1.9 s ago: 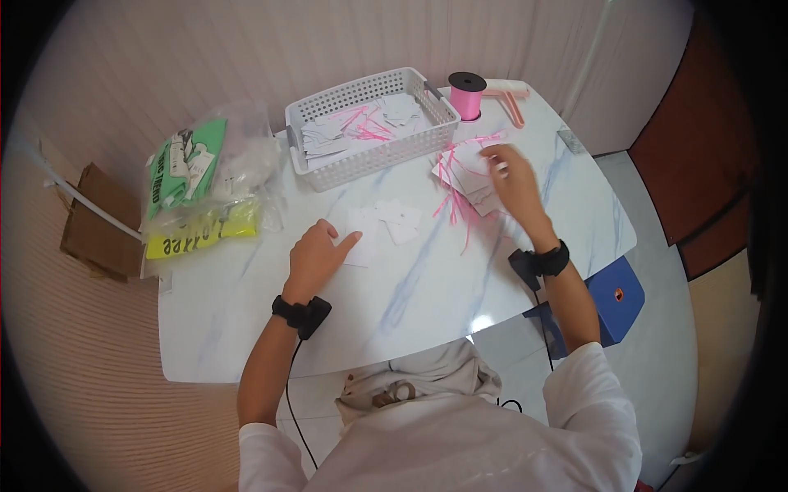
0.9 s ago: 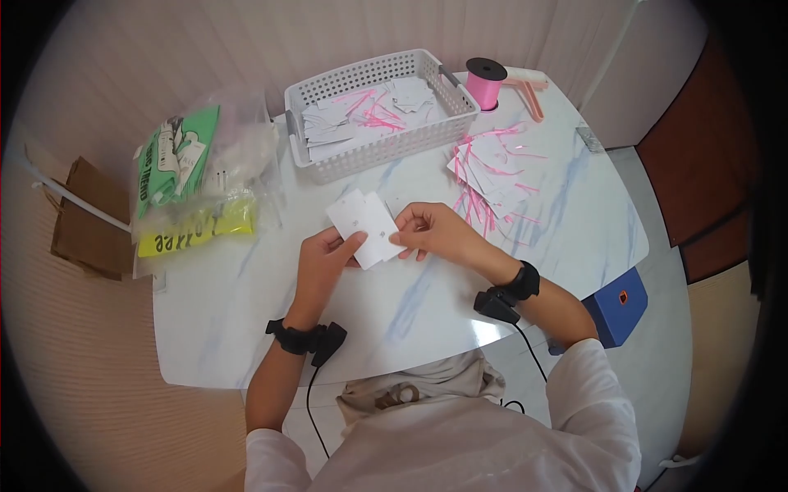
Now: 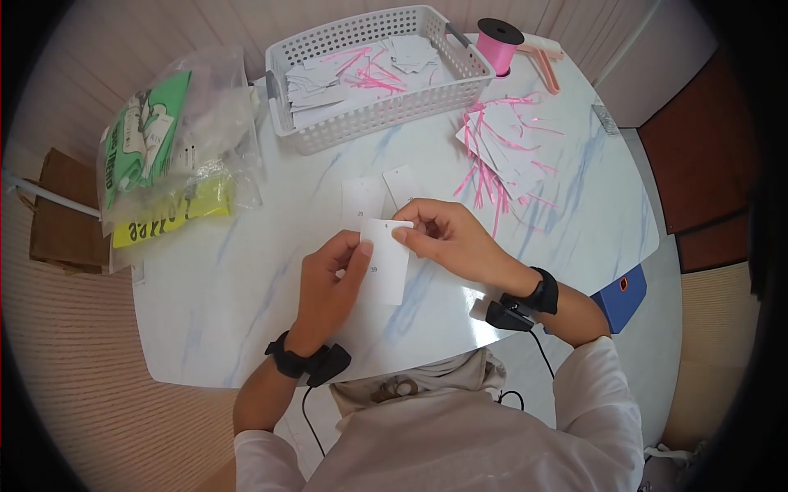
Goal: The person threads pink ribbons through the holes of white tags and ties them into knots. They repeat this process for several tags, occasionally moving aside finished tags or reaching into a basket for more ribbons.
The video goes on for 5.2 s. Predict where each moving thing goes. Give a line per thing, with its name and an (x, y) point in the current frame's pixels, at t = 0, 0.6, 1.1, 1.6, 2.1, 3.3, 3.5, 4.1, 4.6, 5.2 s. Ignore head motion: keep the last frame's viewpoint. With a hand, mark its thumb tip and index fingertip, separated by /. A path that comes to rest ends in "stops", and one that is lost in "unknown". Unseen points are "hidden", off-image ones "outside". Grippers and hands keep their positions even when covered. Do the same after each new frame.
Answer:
white paper tag: (385, 261) (383, 263) (384, 263) (385, 263) (385, 264) (356, 240) (353, 238) (345, 234) (346, 231) (392, 304)
pink ribbon strip: hidden hidden hidden hidden hidden hidden hidden hidden (354, 0) (385, 219)
left hand: (366, 245)/(372, 250) (373, 248)/(375, 249) (373, 248)/(374, 251) (375, 251)/(377, 251) (374, 250)/(376, 250) (335, 233)/(372, 235) (334, 232)/(371, 234) (327, 228)/(364, 228) (328, 224)/(362, 216) (376, 288)/(418, 281)
right hand: (398, 235)/(396, 239) (400, 235)/(392, 238) (400, 233)/(393, 235) (400, 232)/(393, 237) (403, 231)/(392, 226) (370, 71)/(372, 76) (374, 64)/(376, 63) (357, 52)/(358, 56) outside (431, 191)/(381, 193)

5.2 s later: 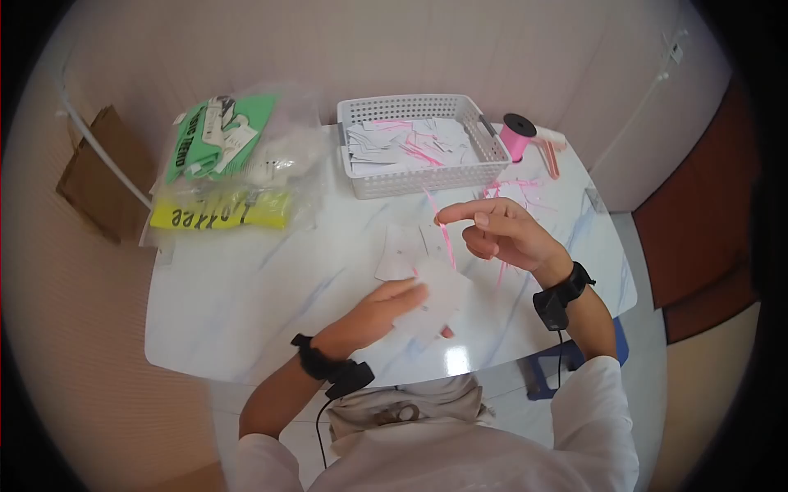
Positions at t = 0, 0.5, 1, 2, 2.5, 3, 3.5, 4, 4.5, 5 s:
white paper tag: (433, 303) (383, 253) (403, 265) (414, 277) (415, 279) (417, 282) (417, 285) (425, 294) (425, 298) (403, 274)
pink ribbon strip: (445, 236) (459, 299) (454, 263) (445, 263) (438, 260) (436, 259) (439, 265) (440, 286) (452, 258) (411, 246)
left hand: (426, 286)/(451, 292) (366, 233)/(403, 231) (393, 247)/(420, 260) (408, 270)/(426, 275) (413, 273)/(426, 276) (415, 276)/(426, 279) (414, 277)/(424, 268) (418, 287)/(431, 279) (420, 285)/(437, 280) (393, 259)/(405, 249)
right hand: (477, 220)/(442, 222) (473, 259)/(440, 271) (463, 244)/(450, 226) (440, 266)/(444, 259) (438, 263)/(444, 261) (435, 265)/(440, 261) (431, 270)/(437, 262) (443, 260)/(435, 261) (490, 212)/(482, 218) (439, 277)/(424, 293)

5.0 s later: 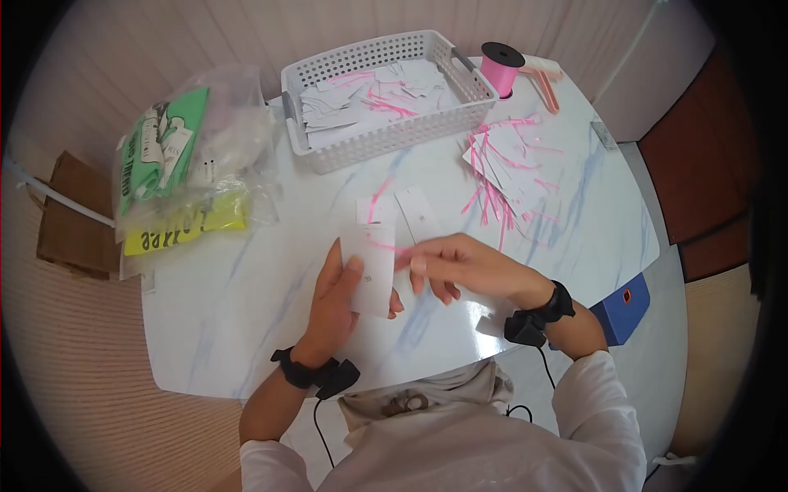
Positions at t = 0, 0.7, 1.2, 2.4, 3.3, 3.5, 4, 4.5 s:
white paper tag: (371, 269) (401, 290) (408, 295) hidden (397, 283) stops
pink ribbon strip: (376, 234) (416, 233) (413, 247) (421, 251) (424, 242) (425, 261) (421, 249) (422, 246)
left hand: (354, 256)/(372, 236) (393, 277)/(411, 264) (400, 289)/(406, 269) (382, 280)/(398, 285) (385, 280)/(388, 252) (413, 293)/(412, 248) (397, 284)/(408, 265) (397, 290)/(406, 260)
right hand: (414, 272)/(402, 288) (421, 238)/(403, 249) (416, 249)/(416, 273) (420, 244)/(409, 256) (422, 263)/(411, 253) (425, 267)/(409, 255) (423, 261)/(414, 239) (423, 248)/(432, 194)

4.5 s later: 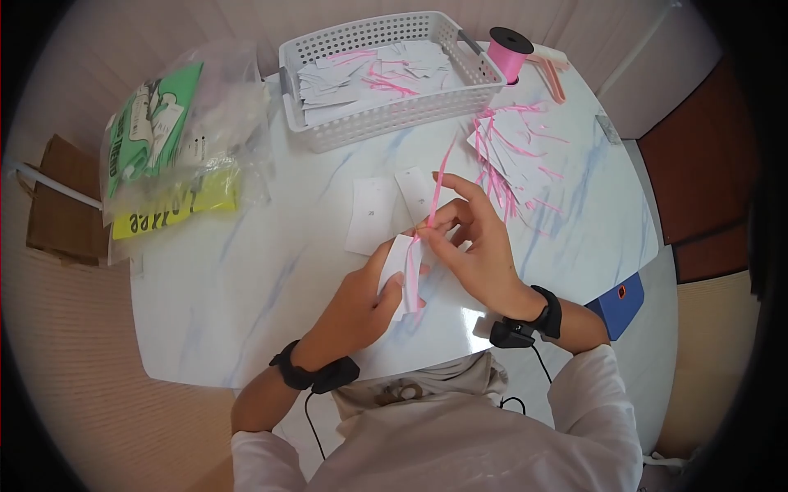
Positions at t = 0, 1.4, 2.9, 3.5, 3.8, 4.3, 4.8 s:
white paper tag: (400, 274) (414, 302) (405, 282) (483, 147) (519, 142) hidden hidden
pink ribbon strip: (425, 231) (423, 281) (390, 264) (467, 131) (505, 127) hidden hidden
white paper tag: hidden (419, 198) (419, 198) (419, 198) (419, 198) (415, 194) (415, 172)
white paper tag: hidden (373, 211) (373, 211) (373, 211) (373, 211) (355, 211) (347, 213)
left hand: (397, 277)/(407, 245) (394, 267)/(398, 265) (362, 237)/(373, 244) (344, 223)/(360, 215) (369, 229)/(333, 224) (356, 222)/(343, 221) (348, 226)/(337, 208)
right hand: (426, 233)/(437, 176) (421, 263)/(418, 259) (424, 282)/(422, 279) (496, 158)/(493, 139) (477, 177)/(486, 164) (427, 205)/(443, 202) (427, 181)/(434, 193)

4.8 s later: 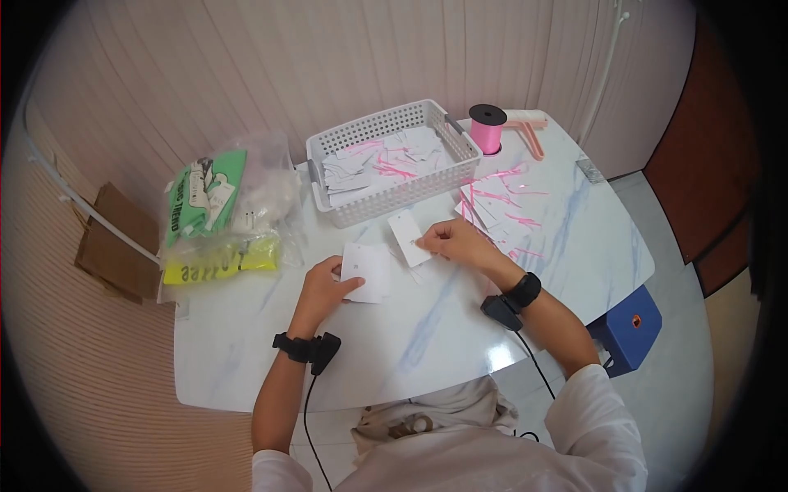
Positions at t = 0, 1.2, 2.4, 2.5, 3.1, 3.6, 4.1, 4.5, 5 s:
white paper tag: (410, 237) (394, 287) (392, 291) (391, 290) (397, 295) (374, 288) (365, 284) (357, 280) (346, 279)
pink ribbon strip: hidden hidden hidden hidden hidden hidden (407, 171) (376, 148) (377, 282)
left hand: (362, 280)/(354, 268) (384, 286)/(397, 290) (377, 285)/(393, 292) (377, 285)/(393, 292) (379, 286)/(401, 292) (359, 278)/(387, 283) (350, 275)/(380, 277) (337, 266)/(369, 254) (323, 263)/(353, 246)
right hand: (419, 243)/(427, 253) (406, 269)/(406, 270) (406, 268)/(398, 271) (406, 268)/(398, 272) (405, 270)/(409, 277) (397, 135)/(405, 137) (412, 167)/(419, 162) (379, 155)/(388, 159) (407, 311)/(414, 311)

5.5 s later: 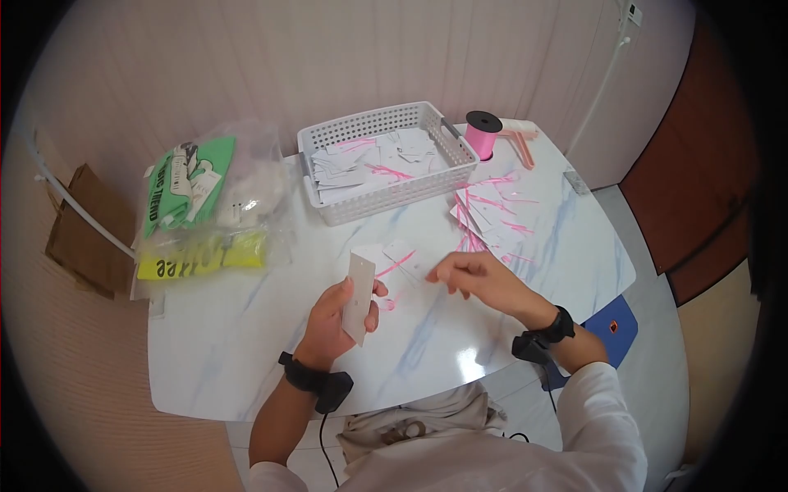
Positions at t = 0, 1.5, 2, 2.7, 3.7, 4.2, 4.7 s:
white paper tag: (358, 298) (369, 299) (375, 290) (369, 292) (383, 294) (380, 293) (387, 296)
pink ribbon strip: (394, 267) (400, 273) (424, 260) (407, 267) (404, 272) (400, 276) (406, 272)
left hand: (341, 276)/(371, 280) (351, 280)/(384, 277) (362, 277)/(388, 272) (350, 273)/(385, 266) (370, 282)/(393, 281) (370, 282)/(390, 280) (378, 286)/(396, 280)
right hand: (440, 291)/(429, 288) (406, 266)/(387, 267) (439, 233)/(423, 242) (412, 271)/(409, 271) (412, 277)/(416, 271) (407, 284)/(415, 277) (409, 278)/(413, 273)

